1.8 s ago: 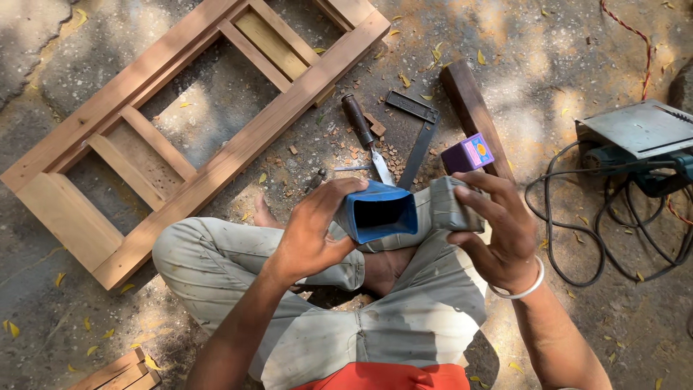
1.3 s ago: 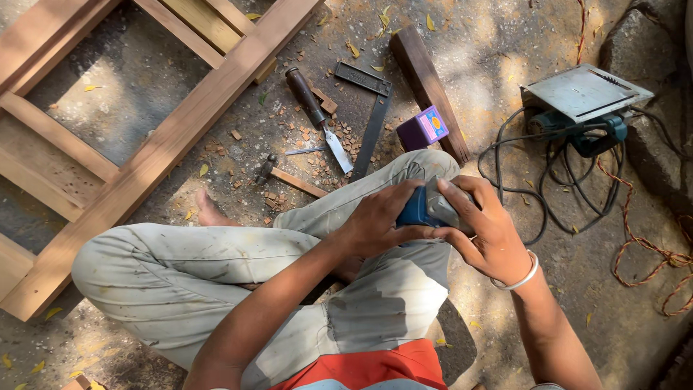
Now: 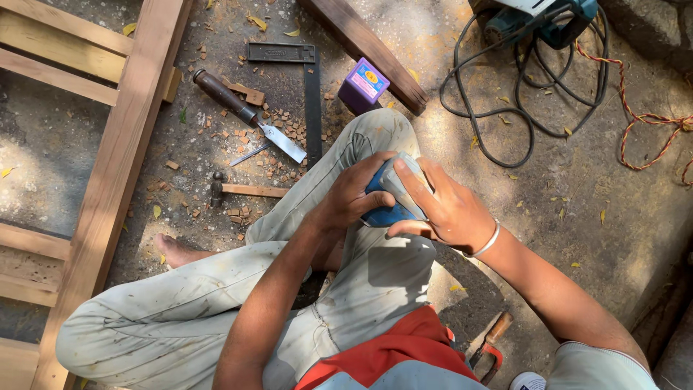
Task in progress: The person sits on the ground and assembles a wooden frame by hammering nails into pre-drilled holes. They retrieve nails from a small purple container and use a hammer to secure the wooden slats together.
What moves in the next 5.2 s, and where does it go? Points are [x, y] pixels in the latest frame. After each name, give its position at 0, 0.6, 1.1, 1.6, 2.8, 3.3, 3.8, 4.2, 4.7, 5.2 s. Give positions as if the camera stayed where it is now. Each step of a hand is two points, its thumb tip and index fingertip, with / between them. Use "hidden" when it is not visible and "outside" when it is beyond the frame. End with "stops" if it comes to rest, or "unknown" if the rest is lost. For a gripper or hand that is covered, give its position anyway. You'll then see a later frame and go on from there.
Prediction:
blue plastic container: [381, 200] [484, 229] hidden hidden hidden hidden hidden [531, 368] stops
translucent grey lid: [406, 184] [607, 260] hidden hidden hidden hidden hidden [552, 388] stops
wooden-handled hammer: [247, 190] [247, 190] [247, 190] [247, 190] [252, 128] [307, 111] [293, 110] [438, 120] [481, 331] [453, 294]
wood chisel: [249, 115] [249, 115] [249, 115] [249, 115] [226, 95] [232, 84] [230, 83] [379, 45] [467, 278] [460, 277]
left hand: [393, 201]/[394, 156] [402, 216]/[405, 181] [184, 156]/[164, 128] [124, 215]/[63, 199] [67, 221]/[28, 208] [95, 210]/[75, 199] [88, 206]/[66, 202] [92, 212]/[68, 209] [102, 219]/[73, 210] [111, 222]/[73, 204]
right hand: [392, 233]/[399, 164] [548, 273]/[615, 248] unknown

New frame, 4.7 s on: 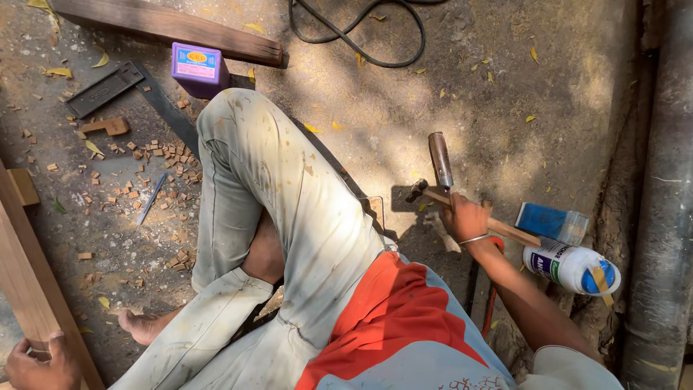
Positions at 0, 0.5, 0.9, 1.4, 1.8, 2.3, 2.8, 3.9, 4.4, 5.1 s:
wooden-handled hammer: [476, 217] [430, 198] [372, 157] [352, 167] [352, 167] hidden hidden hidden hidden hidden
wood chisel: [443, 173] [432, 178] [441, 197] hidden hidden hidden hidden hidden hidden hidden
purple plastic container: [202, 76] [202, 76] [202, 76] [194, 75] [158, 242] [214, 357] outside [195, 380] [176, 376] [178, 356]
purple lid with label: [196, 62] [196, 62] [196, 62] [184, 57] [163, 230] [210, 351] [312, 376] [183, 258] [119, 240] [119, 240]
small clear plastic bag of nails: hidden hidden hidden hidden hidden hidden hidden [203, 372] [183, 366] [167, 363]
left hand: [57, 324]/[25, 332] [67, 322]/[18, 328] [119, 289]/[83, 282] [162, 273]/[126, 264] [203, 273]/[124, 276] [227, 340]/[190, 339] [309, 386]/[282, 377] [214, 366]/[163, 376] [202, 364]/[150, 375] [216, 352]/[159, 344]
right hand: [444, 204]/[452, 199] [416, 198]/[433, 206] [345, 136]/[365, 140] [207, 88]/[198, 41] [205, 230]/[147, 212] [254, 341]/[195, 337] [333, 363]/[303, 349] [187, 262]/[192, 243] [135, 307]/[102, 290] [184, 345]/[167, 351]

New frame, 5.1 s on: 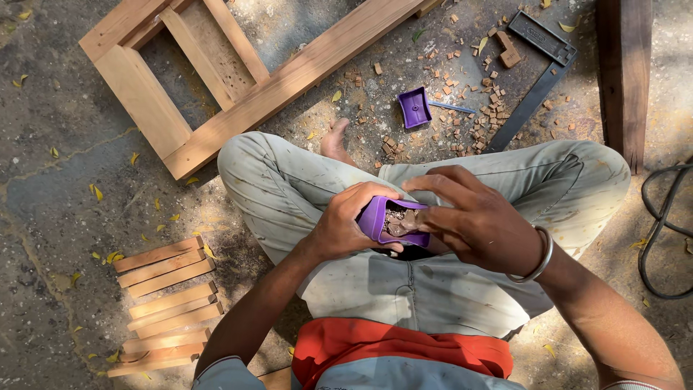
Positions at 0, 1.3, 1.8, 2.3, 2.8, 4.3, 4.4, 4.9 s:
purple plastic container: [394, 221] [406, 131] [371, 89] [366, 84] [368, 83] [371, 89] stops
small clear plastic bag of nails: [402, 221] [433, 129] [436, 105] [411, 95] [423, 93] stops
left hand: [401, 251]/[394, 198] [415, 164]/[411, 111] [390, 113]/[359, 77] [388, 108]/[354, 72] [391, 108]/[359, 69] [396, 112]/[364, 71] stops
right hand: [428, 232]/[417, 219] [468, 117]/[466, 122] [450, 80]/[450, 83] [404, 109]/[410, 75] [428, 86]/[433, 83] [429, 87]/[426, 79] [428, 86]/[425, 79] [428, 84]/[431, 80]

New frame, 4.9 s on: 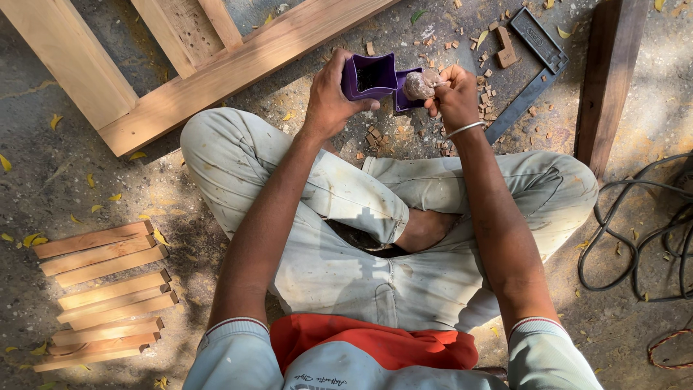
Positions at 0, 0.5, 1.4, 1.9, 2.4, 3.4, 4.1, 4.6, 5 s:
small clear plastic bag of nails: [421, 85] [423, 89] [413, 84] [418, 81] [420, 80] [422, 79] [425, 81] [408, 80] [410, 82]
right hand: [427, 77]/[431, 74] [430, 79]/[425, 66] [401, 95]/[401, 73] [413, 71]/[414, 74] [418, 71]/[417, 75] [422, 76]/[419, 74] [424, 73]/[423, 75] [414, 78]/[408, 80] [419, 82]/[416, 78]

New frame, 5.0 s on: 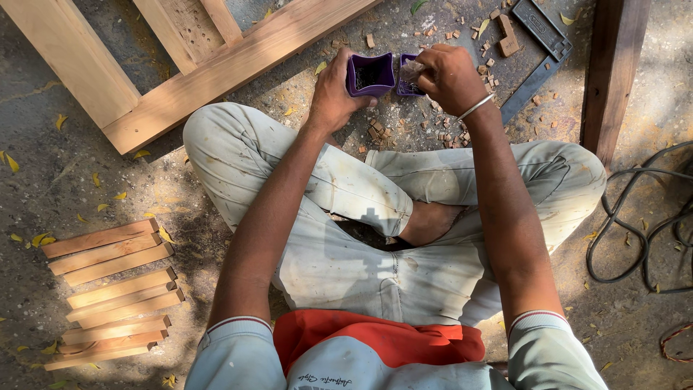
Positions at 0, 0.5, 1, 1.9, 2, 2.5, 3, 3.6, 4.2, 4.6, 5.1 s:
purple plastic container: [370, 75] [372, 81] [375, 81] [385, 95] [387, 96] [360, 64] [367, 97] [575, 320] outside hidden hidden
small clear plastic bag of nails: [412, 71] [386, 76] [382, 77] [457, 47] [472, 51] hidden hidden hidden hidden hidden hidden
left hand: [394, 101]/[365, 50] [397, 109]/[368, 57] [401, 109]/[378, 59] [396, 118]/[390, 70] [396, 118]/[391, 70] [382, 89]/[355, 46] [380, 123]/[366, 78] [532, 237]/[578, 204] [443, 111]/[451, 81] [375, 108]/[369, 91] [406, 83]/[408, 70]
right hand: [421, 71]/[418, 67] [398, 81]/[392, 69] [403, 84]/[401, 72] [472, 56]/[474, 65] [486, 56]/[487, 51] [661, 42]/[666, 28] [434, 120]/[455, 83] [549, 323]/[592, 333] outside [504, 284]/[521, 287] [509, 262]/[500, 283]

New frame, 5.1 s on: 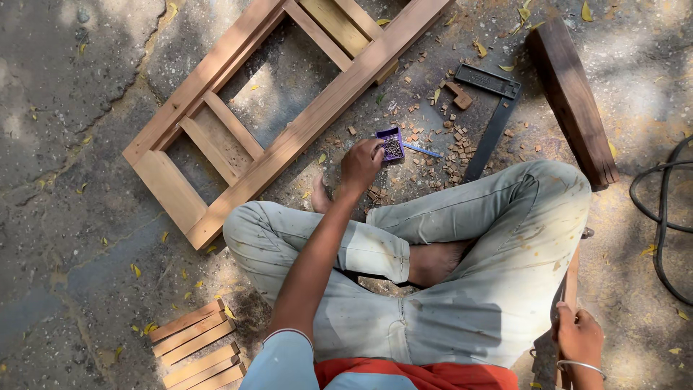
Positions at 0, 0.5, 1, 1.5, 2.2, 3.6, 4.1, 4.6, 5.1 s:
wooden-handled hammer: [571, 292] [622, 295] [596, 219] [438, 219] [280, 181] [274, 168] [267, 169] [268, 174] [263, 170]
small metal nail: hidden hidden hidden [260, 188] [233, 169] [246, 176] stops
left hand: [384, 148]/[383, 139] [386, 136]/[386, 134] [386, 145]/[381, 143] [258, 186]/[263, 182] [232, 173]/[230, 166] [241, 178]/[243, 175] [238, 178]/[222, 168] [242, 177]/[226, 168] [236, 177]/[226, 170]
right hand: [559, 295]/[560, 323] [616, 274]/[608, 284] [580, 255]/[565, 259] [452, 255]/[448, 260] [312, 212]/[318, 203] [314, 182]/[316, 171] [311, 181]/[311, 170] stops

